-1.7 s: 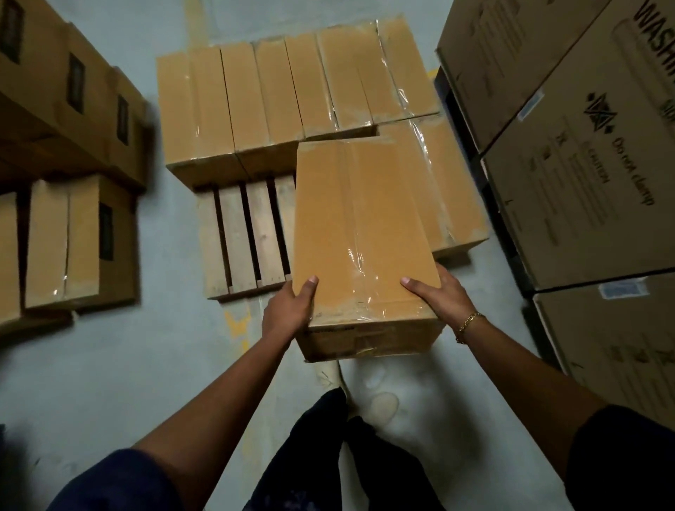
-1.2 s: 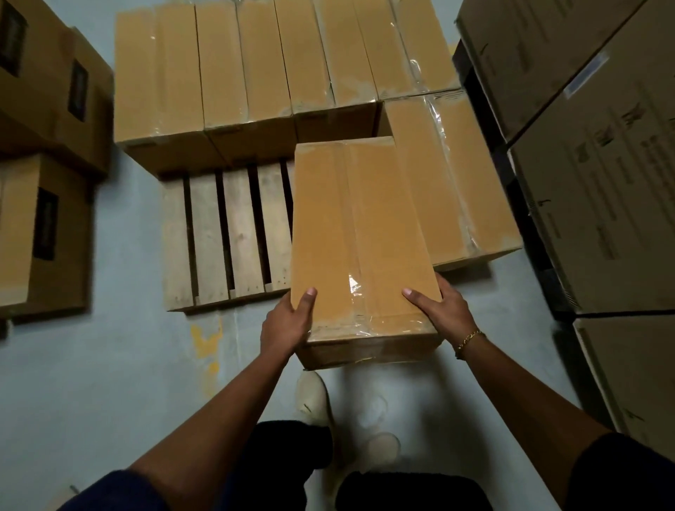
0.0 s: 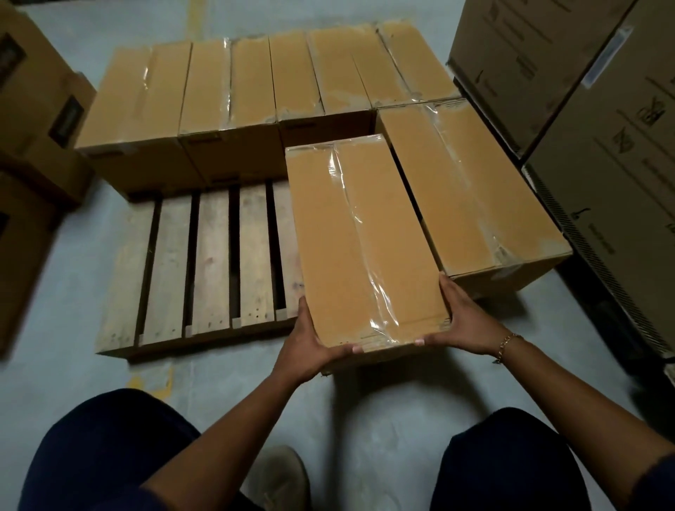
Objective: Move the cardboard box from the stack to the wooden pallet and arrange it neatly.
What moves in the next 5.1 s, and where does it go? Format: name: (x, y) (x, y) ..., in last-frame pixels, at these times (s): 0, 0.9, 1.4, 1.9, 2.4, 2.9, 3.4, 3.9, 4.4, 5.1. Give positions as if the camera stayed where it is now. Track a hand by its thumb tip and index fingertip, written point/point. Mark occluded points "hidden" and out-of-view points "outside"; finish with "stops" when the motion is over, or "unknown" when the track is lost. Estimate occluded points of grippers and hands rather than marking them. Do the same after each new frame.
taped brown cardboard box: (364, 240) (367, 235) (363, 223) (360, 214) (361, 213) (362, 212) (361, 213) (361, 212) (361, 210) (350, 193)
left hand: (362, 347)/(315, 291) (350, 347)/(309, 280) (343, 322)/(310, 263) (340, 309)/(302, 248) (345, 308)/(300, 247) (344, 305)/(299, 247) (342, 306)/(300, 247) (339, 308)/(300, 246) (340, 306)/(300, 245) outside
right hand: (416, 342)/(441, 271) (421, 330)/(446, 265) (416, 306)/(446, 271) (411, 295)/(445, 269) (418, 300)/(443, 243) (429, 290)/(438, 245) (426, 297)/(443, 243) (429, 287)/(436, 247) (425, 291)/(438, 244) (411, 50)/(451, 10)

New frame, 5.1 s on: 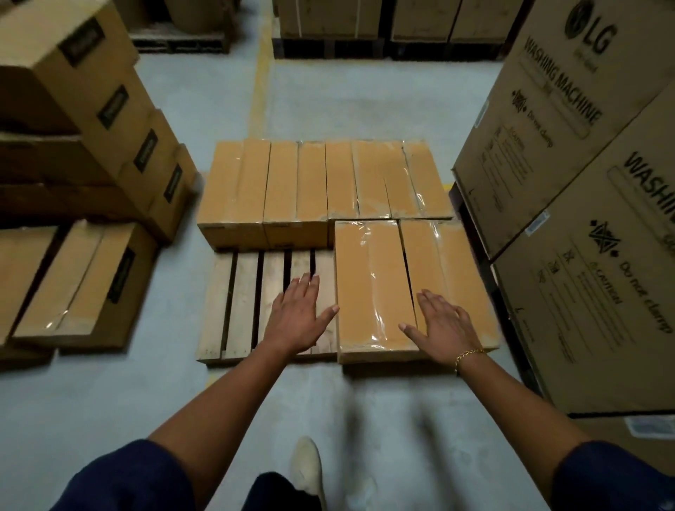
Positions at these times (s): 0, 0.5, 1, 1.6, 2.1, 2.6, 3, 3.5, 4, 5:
taped brown cardboard box: (90, 284) (90, 284) (90, 284) (90, 284) (90, 284) (90, 284) (90, 284) (93, 273) (85, 273) outside
left hand: (335, 302)/(314, 270) (202, 310)/(178, 265) outside outside outside outside outside (39, 284)/(34, 290) (25, 285)/(28, 290) outside
right hand: (402, 320)/(420, 289) (310, 338)/(335, 281) outside/(58, 264) outside outside outside outside/(26, 240) (80, 278)/(110, 284) (73, 281)/(95, 284) outside

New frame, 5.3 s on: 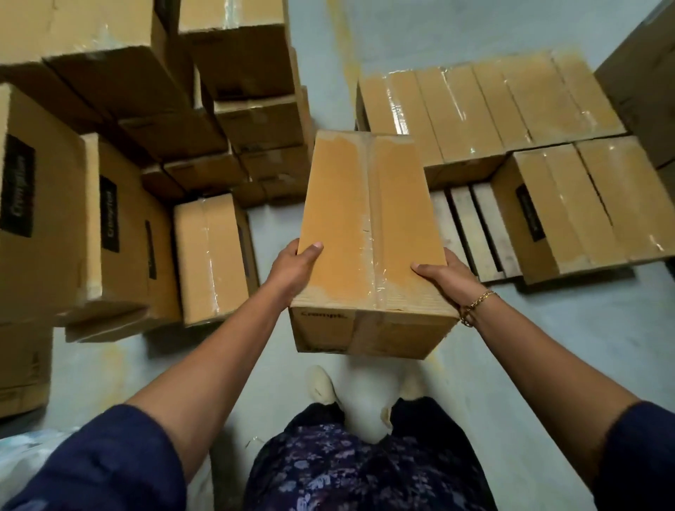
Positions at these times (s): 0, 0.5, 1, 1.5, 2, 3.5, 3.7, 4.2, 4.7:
taped brown cardboard box: (371, 237) (496, 267) (536, 253) (532, 244) (512, 256) (495, 241) (493, 241) (490, 230) (487, 220)
left hand: (318, 242)/(315, 244) (495, 270)/(463, 270) (537, 245)/(514, 248) (540, 254)/(525, 253) (521, 279)/(508, 272) (526, 317)/(495, 283) (521, 313)/(492, 284) (517, 300)/(489, 271) (513, 288)/(486, 260)
right hand: (412, 267)/(421, 253) (580, 303)/(588, 288) (620, 272)/(619, 261) (610, 263)/(607, 250) (581, 286)/(580, 271) (565, 314)/(569, 278) (566, 309)/(570, 275) (560, 295)/(567, 267) (555, 283)/(568, 267)

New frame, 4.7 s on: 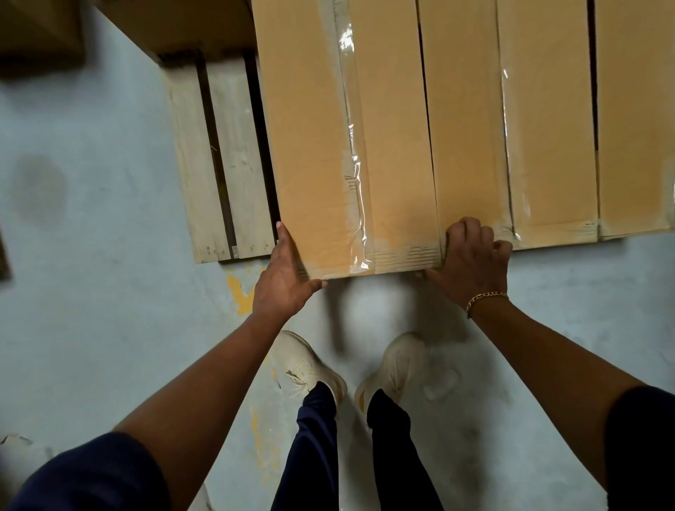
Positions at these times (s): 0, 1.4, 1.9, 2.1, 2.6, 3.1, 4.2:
taped brown cardboard box: (351, 121) (371, 122) stops
left hand: (327, 282)/(277, 220) (284, 223)/(243, 188) (33, 240)/(17, 211) outside outside outside outside
right hand: (422, 274)/(457, 243) (424, 219)/(452, 182) (176, 190)/(224, 142) outside/(34, 137) outside outside outside

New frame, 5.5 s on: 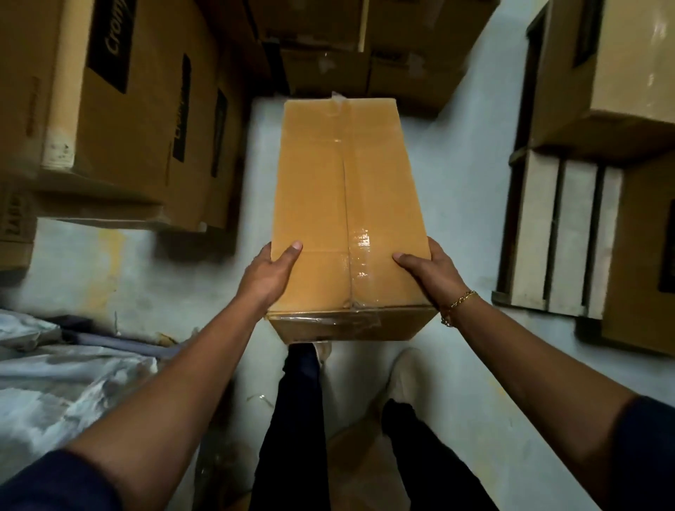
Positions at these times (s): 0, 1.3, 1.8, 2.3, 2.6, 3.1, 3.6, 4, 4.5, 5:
taped brown cardboard box: (348, 216) outside outside (670, 319) (652, 295) (641, 285) (647, 285) (647, 279) (658, 254) (666, 246)
left hand: (295, 237)/(281, 242) (672, 419)/(618, 394) (671, 391)/(624, 370) (640, 367)/(601, 349) (616, 343)/(583, 328) (606, 347)/(578, 322) (629, 405)/(567, 342) (605, 396)/(573, 340) (604, 359)/(575, 307) (605, 350)/(580, 299)
right hand: (396, 252)/(406, 239) outside outside outside outside (674, 386)/outside (668, 420)/outside (674, 412)/outside outside outside

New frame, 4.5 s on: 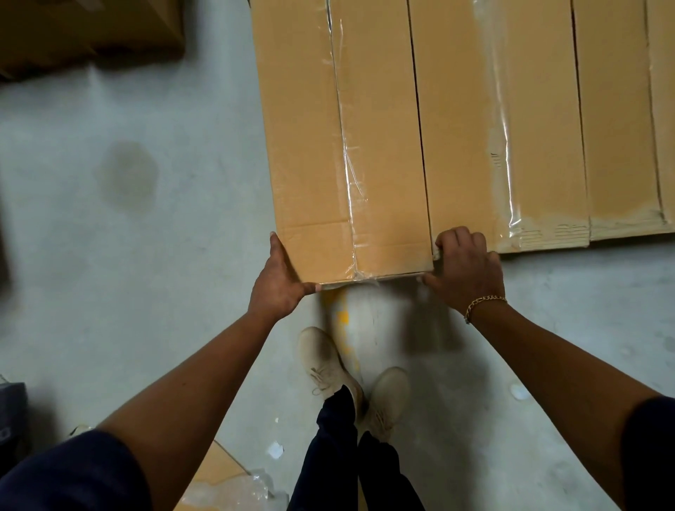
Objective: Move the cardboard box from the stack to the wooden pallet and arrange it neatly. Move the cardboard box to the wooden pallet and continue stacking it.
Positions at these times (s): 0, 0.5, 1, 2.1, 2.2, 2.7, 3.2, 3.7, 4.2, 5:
taped brown cardboard box: (344, 132) (345, 119) (344, 117) (318, 115) stops
left hand: (324, 286)/(280, 231) (321, 274)/(281, 220) (319, 273)/(283, 217) unknown
right hand: (420, 280)/(442, 250) (415, 268)/(441, 240) (418, 266)/(441, 225) unknown

